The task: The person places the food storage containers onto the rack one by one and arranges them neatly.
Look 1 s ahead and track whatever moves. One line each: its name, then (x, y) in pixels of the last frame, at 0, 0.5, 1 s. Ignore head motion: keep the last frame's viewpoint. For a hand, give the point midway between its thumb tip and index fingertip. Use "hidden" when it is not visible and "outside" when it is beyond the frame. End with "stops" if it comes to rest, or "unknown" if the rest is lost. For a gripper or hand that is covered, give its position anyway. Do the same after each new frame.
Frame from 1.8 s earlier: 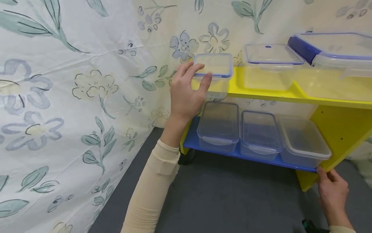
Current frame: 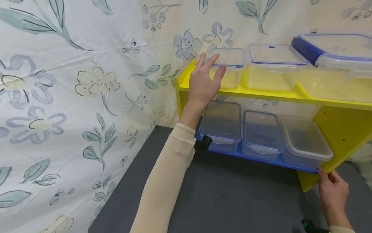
left hand: (224, 60) (218, 58) (200, 75)

